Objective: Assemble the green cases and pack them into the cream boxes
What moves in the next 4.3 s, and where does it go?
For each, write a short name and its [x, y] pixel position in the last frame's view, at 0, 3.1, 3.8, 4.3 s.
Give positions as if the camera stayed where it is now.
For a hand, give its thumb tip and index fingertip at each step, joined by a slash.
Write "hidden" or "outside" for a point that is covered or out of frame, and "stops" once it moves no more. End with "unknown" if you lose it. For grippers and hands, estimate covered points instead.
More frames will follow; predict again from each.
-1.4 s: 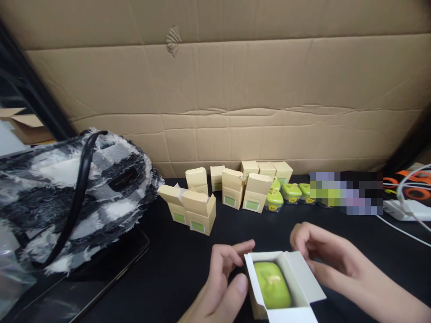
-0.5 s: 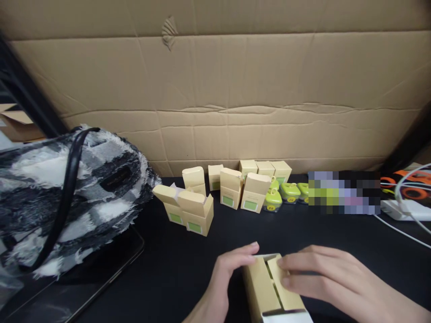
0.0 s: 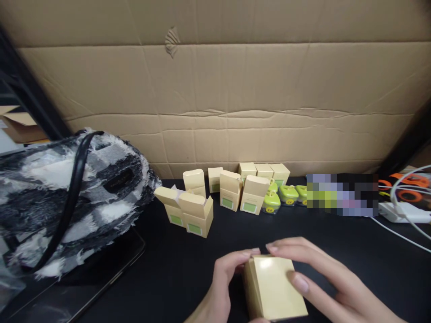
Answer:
cream box with green label: [275, 289] [297, 173] stops
cream box with green label: [254, 196] [264, 255] [268, 282] [269, 285]
left hand: outside/[250, 258] [252, 298]/[235, 240] [234, 297]/[234, 267] [260, 320]/[233, 268]
right hand: [290, 277]/[273, 260] [278, 257]/[268, 203] [290, 304]/[306, 279] [290, 242]/[280, 223]

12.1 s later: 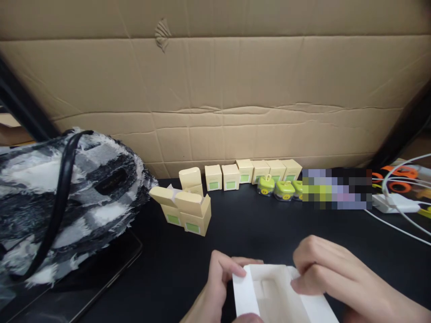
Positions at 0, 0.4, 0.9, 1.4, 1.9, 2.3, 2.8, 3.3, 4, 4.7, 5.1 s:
cream box with green label: [276, 298] [265, 284] [268, 284] [269, 287] [270, 287] [268, 296] [269, 294] [273, 288] [271, 284] stops
green case with loop: [284, 190] [284, 190] [286, 187] [289, 209] [284, 214] [275, 278] [265, 287] [272, 285] hidden hidden hidden
left hand: outside/[241, 280] [266, 322]/[233, 265] outside/[232, 264] outside/[232, 268] outside/[232, 269] outside/[232, 269] outside/[234, 264] [243, 284]/[247, 258] [256, 306]/[246, 252] [258, 305]/[252, 251] [256, 302]/[250, 259]
right hand: outside/[307, 301] outside/[311, 301] [279, 193]/[281, 179] [287, 216]/[289, 204] [286, 227]/[284, 201] [283, 314]/[271, 275] [271, 284]/[263, 293] [305, 280]/[298, 275] [287, 262]/[264, 262] [267, 252]/[260, 246] outside/[262, 279]

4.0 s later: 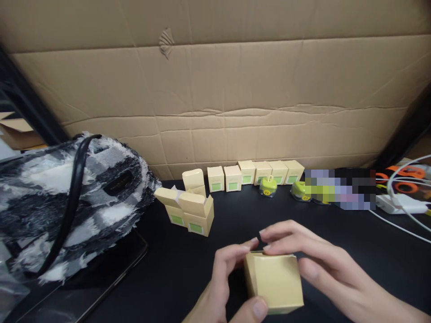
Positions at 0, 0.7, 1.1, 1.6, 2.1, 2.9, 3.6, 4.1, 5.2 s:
cream box with green label: [273, 282] [272, 283] [272, 285] [240, 192] [237, 191] stops
cream box with green label: [199, 214] [199, 214] [199, 214] [199, 214] [199, 214] [261, 268] [268, 281] [278, 285] [281, 301]
green case with loop: [268, 187] [268, 187] [268, 187] [268, 187] [268, 187] [268, 187] [268, 187] [268, 185] [283, 273]
left hand: [259, 303]/[249, 251] [261, 303]/[255, 250] [259, 300]/[253, 258] [240, 278]/[230, 240] [247, 305]/[238, 288] [254, 286]/[240, 239] [260, 293]/[234, 264] [267, 310]/[240, 272] [271, 315]/[241, 272]
right hand: [289, 260]/[266, 261] [270, 252]/[262, 246] [275, 322]/[265, 277] [243, 196]/[240, 185] [210, 229]/[213, 197] [279, 291]/[273, 267] [283, 305]/[287, 262] [267, 190]/[267, 180] [293, 303]/[278, 262]

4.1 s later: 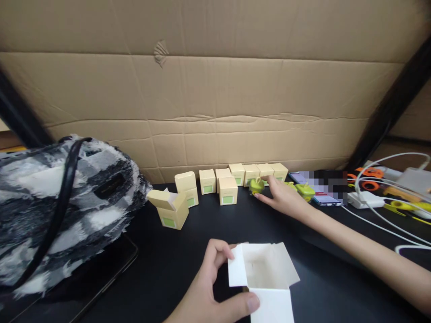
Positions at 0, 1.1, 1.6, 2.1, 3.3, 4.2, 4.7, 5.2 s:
cream box with green label: [265, 276] [265, 289] [264, 280] [265, 276] [258, 269] [258, 271] [248, 193] [242, 191]
green case with loop: [256, 187] [266, 261] [259, 270] [262, 268] hidden hidden hidden hidden
left hand: [254, 297]/[230, 266] [257, 301]/[231, 266] [255, 310]/[232, 266] [242, 292]/[245, 262] [252, 301]/[246, 245] [251, 297]/[242, 250] [238, 276]/[237, 246] [254, 305]/[255, 315]
right hand: [255, 191]/[255, 182] [275, 286]/[262, 251] [261, 267]/[261, 283] [305, 298]/[300, 271] [260, 237]/[250, 246] [267, 304]/[247, 255] [248, 192]/[244, 184] [174, 230]/[181, 197]

